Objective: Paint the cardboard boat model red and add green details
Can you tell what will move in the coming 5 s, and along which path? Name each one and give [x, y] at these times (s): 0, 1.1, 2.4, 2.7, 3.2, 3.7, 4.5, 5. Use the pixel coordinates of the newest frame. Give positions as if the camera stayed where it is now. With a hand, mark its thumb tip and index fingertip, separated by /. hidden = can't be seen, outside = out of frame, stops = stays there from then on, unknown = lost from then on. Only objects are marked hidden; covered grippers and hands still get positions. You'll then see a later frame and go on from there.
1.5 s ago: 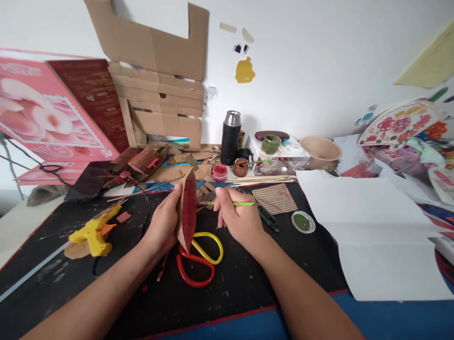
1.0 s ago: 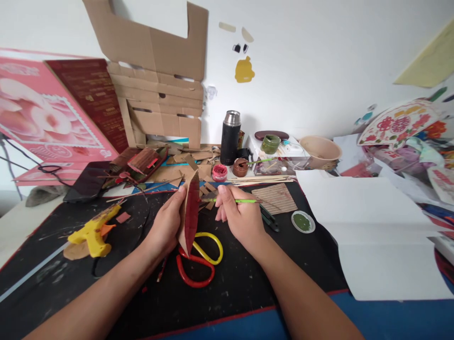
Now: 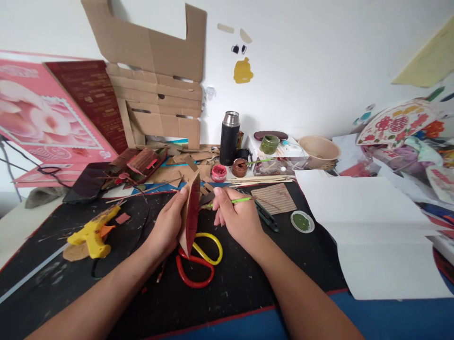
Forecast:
green-handled paintbrush: [226, 203] [229, 199] [234, 194] [239, 190] [238, 191] stops
right hand: [215, 187]/[215, 210] [226, 179]/[223, 205] [233, 173]/[228, 198] [237, 172]/[231, 195] [236, 175]/[229, 198] stops

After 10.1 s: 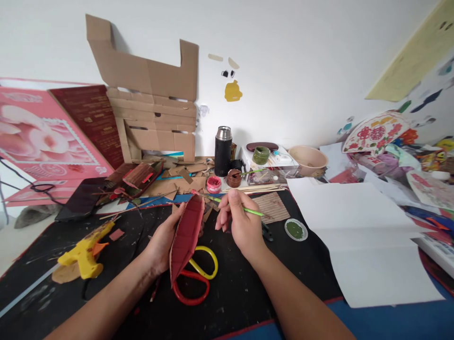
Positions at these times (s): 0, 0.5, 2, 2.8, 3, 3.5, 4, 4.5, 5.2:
green-handled paintbrush: [233, 205] [233, 201] [233, 203] [230, 204] [230, 202] [232, 202] [231, 203] [230, 203] [222, 207]
right hand: [231, 188]/[219, 208] [236, 181]/[225, 203] [235, 182]/[224, 204] [231, 184]/[222, 206] [231, 183]/[223, 205] [232, 182]/[224, 204] [232, 183]/[224, 206] [230, 183]/[223, 207] [224, 188]/[218, 212]

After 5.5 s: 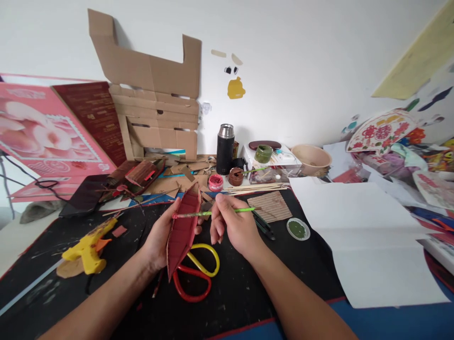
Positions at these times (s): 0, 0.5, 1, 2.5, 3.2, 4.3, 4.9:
green-handled paintbrush: [215, 212] [214, 213] [213, 214] [235, 199] [235, 203] [233, 206] [222, 211]
left hand: [183, 201]/[203, 203] [183, 201]/[203, 203] [181, 201]/[200, 205] [181, 199]/[197, 201] [183, 201]/[200, 205] [178, 200]/[195, 203] [182, 198]/[194, 206]
right hand: [219, 191]/[214, 216] [218, 191]/[213, 217] [215, 193]/[211, 220] [237, 179]/[229, 201] [232, 183]/[226, 205] [229, 187]/[225, 211] [215, 196]/[213, 216]

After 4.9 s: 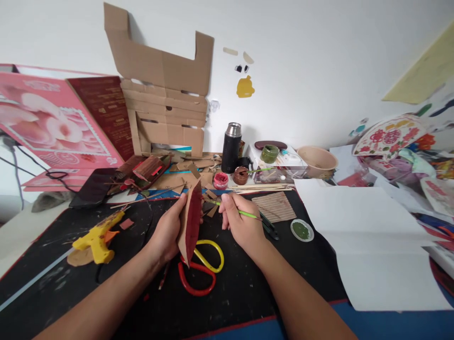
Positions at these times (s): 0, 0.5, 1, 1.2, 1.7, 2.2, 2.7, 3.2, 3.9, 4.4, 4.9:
green-handled paintbrush: [230, 209] [229, 211] [225, 214] [228, 209] [231, 206] [228, 209] [230, 204] [239, 173] [229, 174] [245, 177] [222, 195]
right hand: [223, 193]/[220, 213] [220, 195]/[219, 217] [216, 199]/[216, 218] [221, 195]/[218, 215] [225, 191]/[222, 211] [220, 194]/[219, 213] [227, 188]/[223, 207] [231, 159]/[232, 177] [217, 168]/[221, 181] [240, 161]/[237, 179] [217, 180]/[215, 202]

